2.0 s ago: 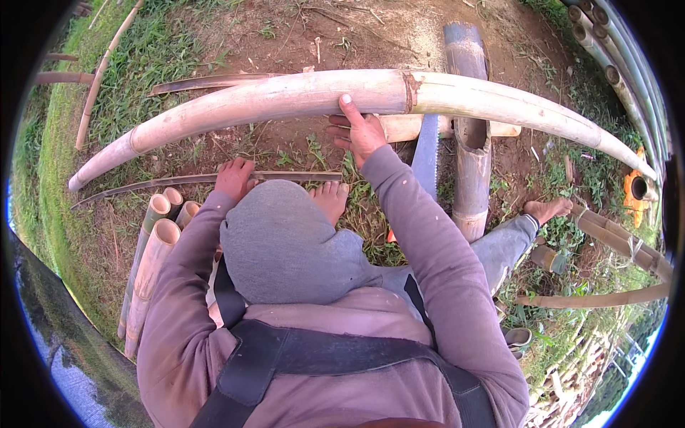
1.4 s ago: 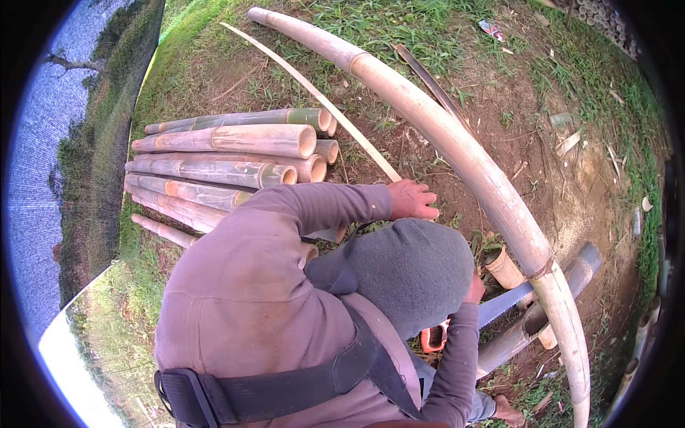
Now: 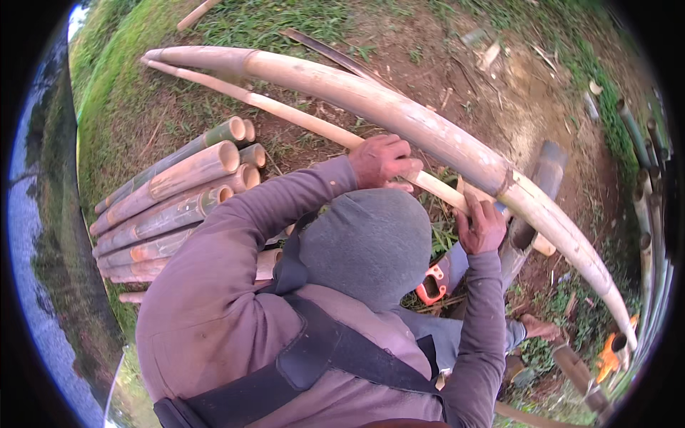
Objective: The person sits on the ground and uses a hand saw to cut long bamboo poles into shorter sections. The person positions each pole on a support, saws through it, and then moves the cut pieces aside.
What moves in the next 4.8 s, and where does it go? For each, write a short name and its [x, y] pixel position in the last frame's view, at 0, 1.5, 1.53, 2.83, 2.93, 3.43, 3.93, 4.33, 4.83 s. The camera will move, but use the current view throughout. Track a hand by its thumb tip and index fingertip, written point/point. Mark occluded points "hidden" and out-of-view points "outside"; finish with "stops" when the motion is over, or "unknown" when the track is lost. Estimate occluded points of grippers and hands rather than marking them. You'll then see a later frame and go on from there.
long pale bamboo pole: [497, 177] [497, 177] [497, 177] [497, 177] [497, 177] [496, 167] stops
thin flat bamboo strip: [305, 120] [353, 130] [365, 134] [378, 129] [369, 132] [266, 148] stops
hand saw with orange handle: [454, 263] [493, 348] [499, 347] [502, 237] [502, 236] [507, 228] [494, 255] [519, 208] [519, 209]
left hand: [405, 189]/[418, 168] [404, 140]/[418, 128] [408, 142]/[421, 130] [416, 140]/[433, 128] [411, 149]/[427, 136] [429, 145]/[463, 118] [429, 142]/[463, 116] [436, 141]/[468, 112] [433, 140]/[467, 111]
right hand: [455, 212]/[468, 191] [448, 391]/[462, 387] [450, 391]/[463, 384] [467, 279]/[486, 271] [469, 276]/[489, 268] [474, 269]/[495, 263] [465, 299]/[484, 290] [506, 249]/[516, 242] [501, 252]/[514, 245]

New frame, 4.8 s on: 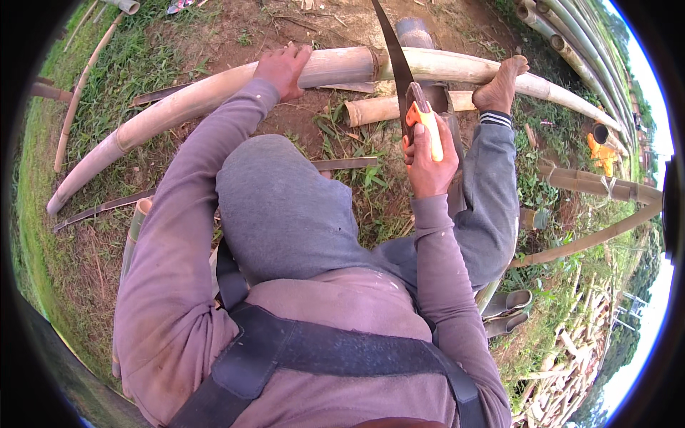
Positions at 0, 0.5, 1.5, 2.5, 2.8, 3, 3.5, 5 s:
long pale bamboo pole: [364, 64] [369, 67] [373, 82] [383, 71] [385, 66] [388, 65] [389, 61] [384, 64]
hand saw with orange handle: [405, 81] [416, 115] [417, 130] [363, 167] stops
grey bamboo support with crosspiece: [443, 107] [443, 107] [443, 107] [443, 107] [441, 122] [439, 122] [431, 96] [437, 92]
left hand: [299, 89]/[309, 46] [304, 93]/[315, 51] [299, 103]/[308, 61] [293, 103]/[301, 59] [293, 103]/[301, 59] [292, 106]/[302, 61] [293, 105]/[303, 61] [313, 87]/[317, 48]
right hand: [418, 126]/[427, 113] [430, 165]/[439, 149] [437, 195]/[446, 176] [384, 240]/[391, 209] [428, 172]/[460, 146] [428, 171]/[460, 147] [420, 130]/[452, 117] [389, 231]/[388, 220]

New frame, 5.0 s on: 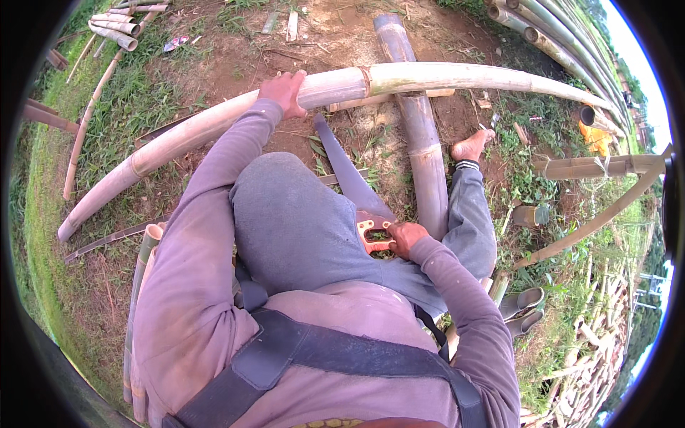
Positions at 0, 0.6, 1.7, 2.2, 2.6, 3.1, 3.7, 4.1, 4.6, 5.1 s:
hand saw with orange handle: [355, 188] [368, 187] [393, 95] [386, 73] [389, 90] [400, 131] [388, 71] [397, 103] [390, 90] [388, 84]
left hand: [299, 115]/[298, 77] [297, 115]/[295, 75] [311, 114]/[304, 78] [317, 108]/[311, 77] [311, 113]/[307, 79] stops
right hand: [388, 243]/[387, 232] [389, 241]/[390, 231] [415, 150]/[427, 133] [409, 122]/[417, 113] [410, 149]/[419, 137] [406, 193]/[423, 175] [404, 119]/[414, 104] [423, 159]/[430, 145] [413, 144]/[421, 130] [402, 145]/[415, 129]

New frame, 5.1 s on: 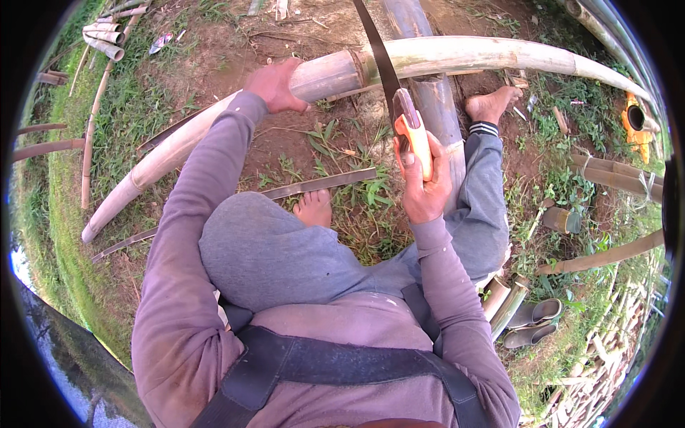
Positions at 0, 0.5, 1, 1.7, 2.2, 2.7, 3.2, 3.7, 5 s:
long pale bamboo pole: [349, 71] [351, 70] [347, 73] [354, 68] [357, 64] [360, 63] [360, 60] [358, 59] [363, 58]
hand saw with orange handle: [390, 81] [407, 187] [356, 178] [356, 178] [352, 174] [346, 209] [436, 190] [394, 89] [396, 130]
grey bamboo support with crosspiece: [431, 88] [431, 88] [434, 86] [435, 110] [376, 147] stops
left hand: [304, 106]/[296, 63] [274, 86]/[267, 54] [293, 115]/[288, 64] [294, 112]/[293, 62] [296, 104]/[295, 57] [297, 104]/[296, 59] [297, 100]/[295, 58] [294, 98]/[296, 55] [295, 100]/[302, 57]
right hand: [410, 159]/[429, 136] [481, 225]/[471, 220] [421, 137]/[449, 111] [424, 157]/[460, 126] [397, 166]/[397, 150] [406, 227]/[414, 210] [506, 265]/[550, 205] [430, 159]/[449, 137] [440, 188]/[454, 165]

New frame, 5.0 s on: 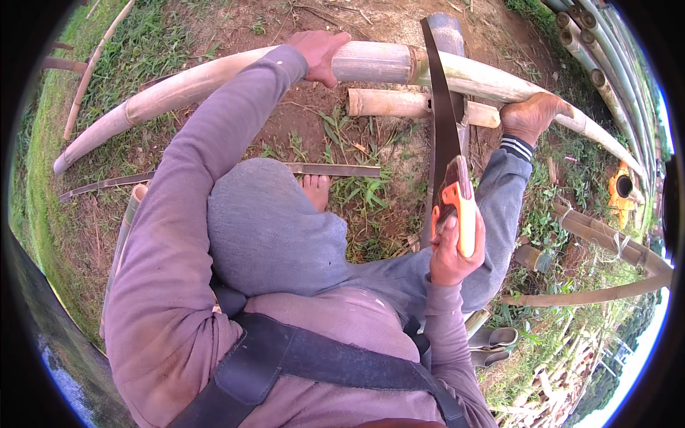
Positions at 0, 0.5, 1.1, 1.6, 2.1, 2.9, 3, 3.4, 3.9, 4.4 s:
long pale bamboo pole: [404, 63] [404, 65] [398, 65] [398, 65] [398, 65] [400, 75] [405, 77] [402, 71] [419, 79] [406, 73]
hand saw with orange handle: [446, 139] [443, 107] [445, 82] [444, 86] [458, 96] [452, 88] [454, 79] [457, 148] [461, 162] [445, 161]
left hand: [326, 81]/[344, 42] [329, 83]/[346, 43] [322, 84]/[339, 40] [326, 86]/[338, 41] [337, 87]/[346, 46] [340, 96]/[352, 54] [343, 96]/[355, 54] [338, 93]/[352, 50] [354, 92]/[371, 53] [339, 89]/[352, 50]
right hand: [453, 201]/[468, 184] [455, 173]/[468, 157] [449, 134]/[461, 121] [443, 142]/[458, 129] [470, 152]/[480, 138] [472, 158]/[479, 147] [471, 124]/[477, 117] [466, 239]/[473, 225] [463, 258]/[470, 248] [452, 242]/[458, 234]

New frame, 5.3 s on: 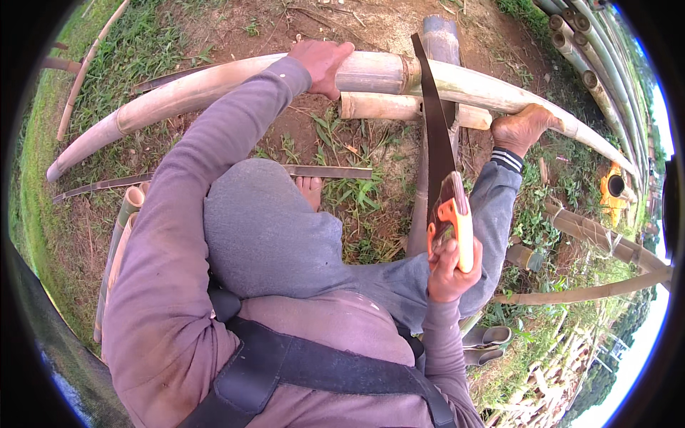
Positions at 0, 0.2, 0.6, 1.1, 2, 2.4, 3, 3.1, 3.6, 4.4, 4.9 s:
long pale bamboo pole: [396, 74] [376, 67] [385, 70] [394, 73] [380, 68] [383, 71] [375, 71] [395, 78] [372, 69] [380, 69] [380, 77]
hand saw with orange handle: [440, 150] [422, 111] [428, 174] [432, 162] [418, 69] [421, 71] [418, 88] [442, 156] [423, 135] [421, 112] [425, 125]
left hand: [329, 97]/[344, 56] [313, 94]/[327, 49] [320, 92]/[333, 50] [327, 95]/[341, 53] [321, 88]/[324, 54] [320, 95]/[330, 53] [314, 95]/[324, 50] [329, 103]/[343, 61] [308, 95]/[320, 51] [316, 90]/[331, 48] [318, 101]/[333, 57]
right hand: [449, 239]/[454, 233] [440, 187]/[444, 188] [433, 262]/[439, 256] [433, 247]/[437, 242] [425, 120]/[430, 119] [446, 127]/[451, 117] [444, 143]/[449, 130] [459, 231]/[468, 211] [447, 214]/[454, 195] [436, 179]/[443, 172] [434, 184]/[439, 183]

